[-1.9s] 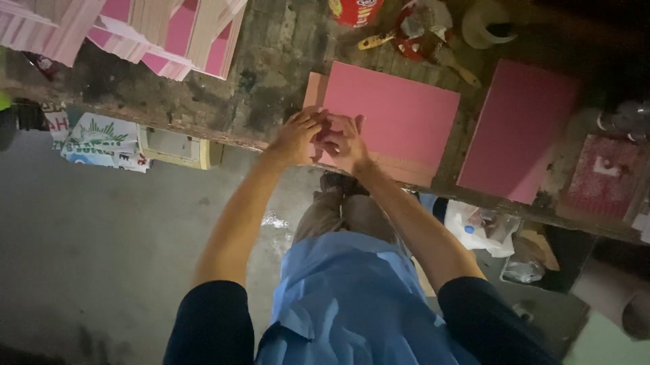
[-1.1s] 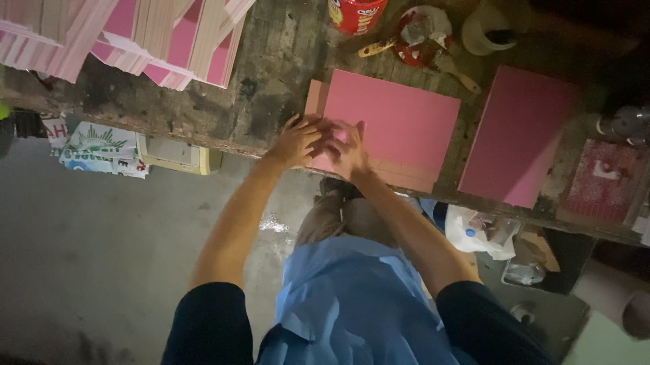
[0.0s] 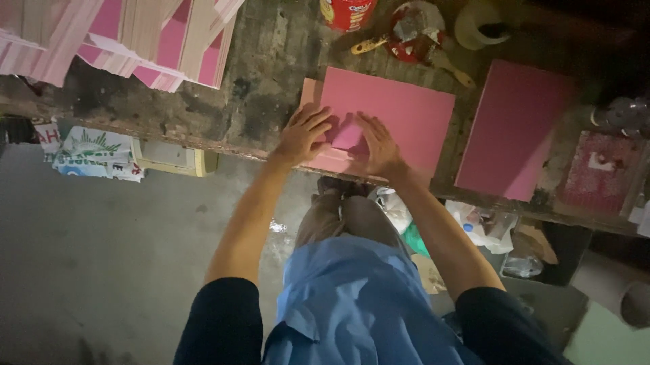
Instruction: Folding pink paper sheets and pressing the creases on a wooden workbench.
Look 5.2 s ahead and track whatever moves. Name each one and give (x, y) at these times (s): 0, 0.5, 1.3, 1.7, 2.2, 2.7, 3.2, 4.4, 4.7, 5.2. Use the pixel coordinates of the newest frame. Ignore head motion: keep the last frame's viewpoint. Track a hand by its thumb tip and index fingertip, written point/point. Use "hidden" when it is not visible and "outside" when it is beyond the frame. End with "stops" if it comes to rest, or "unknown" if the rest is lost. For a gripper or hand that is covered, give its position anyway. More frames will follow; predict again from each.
left hand: (333, 144)/(332, 125) (346, 150)/(347, 120) (341, 151)/(346, 121) (344, 151)/(346, 121) (349, 149)/(347, 119) (352, 151)/(348, 122) (358, 151)/(368, 117) (392, 133)/(376, 103) (390, 137)/(381, 100) (387, 161)/(393, 108)
right hand: (342, 160)/(352, 118) (352, 167)/(364, 121) (355, 156)/(366, 118) (352, 161)/(364, 117) (350, 152)/(362, 116) (360, 144)/(368, 114) (375, 162)/(379, 124) (393, 134)/(406, 109) (397, 144)/(400, 116) (394, 152)/(408, 115)

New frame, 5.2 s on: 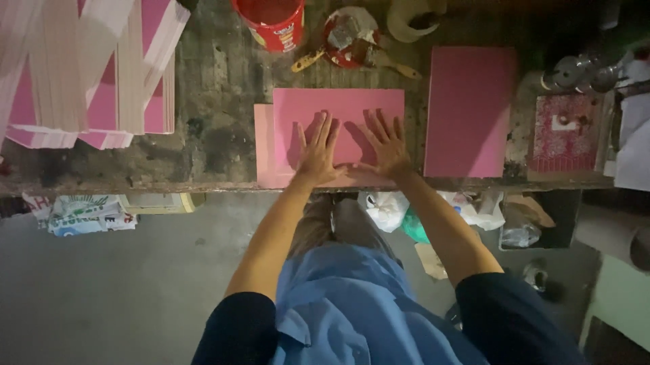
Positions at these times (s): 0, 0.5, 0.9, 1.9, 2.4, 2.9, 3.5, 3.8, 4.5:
left hand: (347, 170)/(340, 119) (340, 162)/(340, 127) (325, 163)/(329, 135) (314, 175)/(325, 145) (336, 182)/(330, 151) (325, 174)/(326, 148) (274, 184)/(295, 163) (279, 181)/(299, 163) (304, 173)/(307, 158)
right hand: (350, 162)/(355, 122) (354, 156)/(361, 119) (355, 150)/(356, 122) (351, 166)/(356, 125) (341, 183)/(340, 152) (363, 192)/(361, 163) (383, 191)/(383, 161) (389, 179)/(383, 156) (340, 168)/(335, 152)

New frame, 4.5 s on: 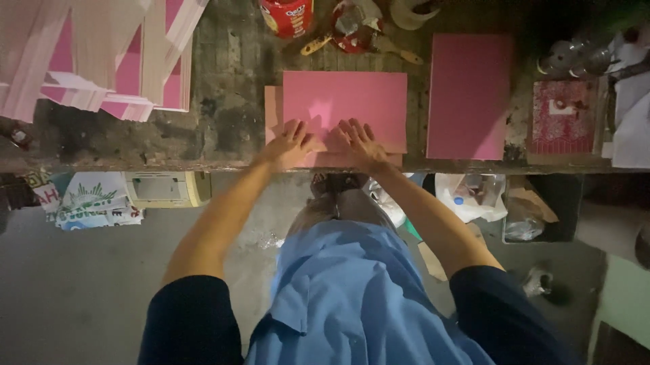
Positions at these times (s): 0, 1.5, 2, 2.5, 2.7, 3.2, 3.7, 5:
left hand: (307, 151)/(310, 136) (336, 142)/(337, 141) (340, 138)/(340, 139) (338, 138)/(340, 138) (339, 136)/(340, 138) (338, 138)/(341, 139) (347, 139)/(348, 120) (335, 134)/(339, 135)
right hand: (341, 147)/(337, 129) (377, 142)/(373, 143) (376, 143)/(372, 139) (347, 146)/(339, 123) (363, 146)/(358, 122) (402, 147)/(419, 133) (356, 142)/(356, 138) (360, 135)/(355, 132)

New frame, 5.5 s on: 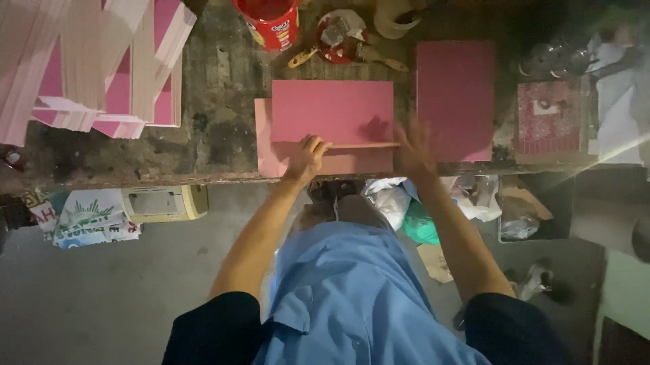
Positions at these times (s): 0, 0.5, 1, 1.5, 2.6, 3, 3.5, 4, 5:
pink board with folded salmon paper edge: (332, 115) (334, 117) (333, 119) (336, 119) (339, 129) (349, 129) (382, 134) (447, 108) (454, 103)
left hand: (327, 146)/(330, 148) (327, 144)/(321, 152) (328, 164)/(320, 156) (316, 158)/(317, 156) (302, 156)/(283, 136) (306, 150)/(281, 123) (361, 181)/(331, 164) (446, 164)/(426, 151) (448, 158)/(432, 129)
right hand: (403, 143)/(396, 120) (354, 137)/(347, 150) (378, 146)/(369, 151) (392, 147)/(388, 149) (401, 148)/(398, 149) (406, 136)/(405, 131) (425, 154)/(442, 136) (544, 94)/(512, 79) (507, 92)/(504, 105)

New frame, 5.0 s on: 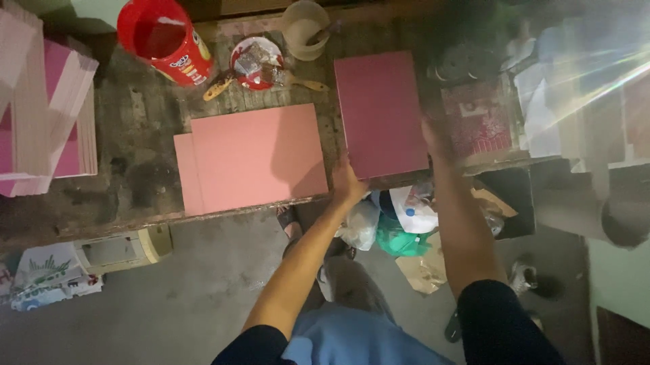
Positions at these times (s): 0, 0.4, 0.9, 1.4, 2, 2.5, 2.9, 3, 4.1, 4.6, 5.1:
salmon paper sheet: (258, 157) (258, 157) (258, 157) (258, 157) (258, 157) (258, 157) (258, 157) (258, 157) (260, 167) (268, 212) (278, 225)
left hand: (373, 173)/(353, 144) (368, 174)/(346, 147) (245, 169)/(231, 151) (222, 162)/(183, 132) (218, 150)/(192, 121) (227, 136)/(220, 108) (221, 132)/(213, 111) (221, 134)/(212, 107) (223, 180)/(222, 177) (230, 251)/(214, 240) (227, 263)/(219, 259)
right hand: (418, 100)/(424, 112) (416, 117)/(428, 113) (271, 171)/(265, 150) (246, 174)/(241, 144) (244, 172)/(237, 141) (249, 169)/(243, 138) (250, 169)/(244, 138) (250, 168)/(243, 138) (304, 146)/(305, 143) (316, 218)/(331, 212) (326, 228)/(332, 219)

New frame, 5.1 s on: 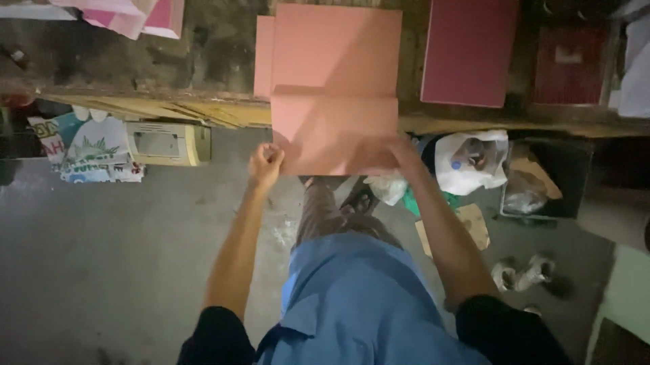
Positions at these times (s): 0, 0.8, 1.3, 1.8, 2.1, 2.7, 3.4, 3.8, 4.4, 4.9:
salmon paper sheet: (335, 135) (342, 155) (339, 155) (350, 175) (359, 174) (328, 134) (324, 85) (338, 56) (340, 61) (344, 54)
left hand: (284, 154)/(276, 151) (332, 93)/(343, 83) (344, 104)/(348, 76) (321, 91)/(315, 72) (297, 184)/(289, 159) (314, 189)/(276, 126) (286, 59)/(278, 62) (301, 42)/(287, 44) (297, 42)/(271, 22) (301, 45)/(278, 23)
right hand: (385, 145)/(389, 141) (374, 159)/(377, 162) (380, 169)/(380, 177) (375, 184)/(377, 183) (390, 176)/(381, 177) (374, 152)/(377, 152) (427, 85)/(412, 101) (385, 71)/(401, 64) (409, 71)/(404, 74) (419, 65)/(416, 77)

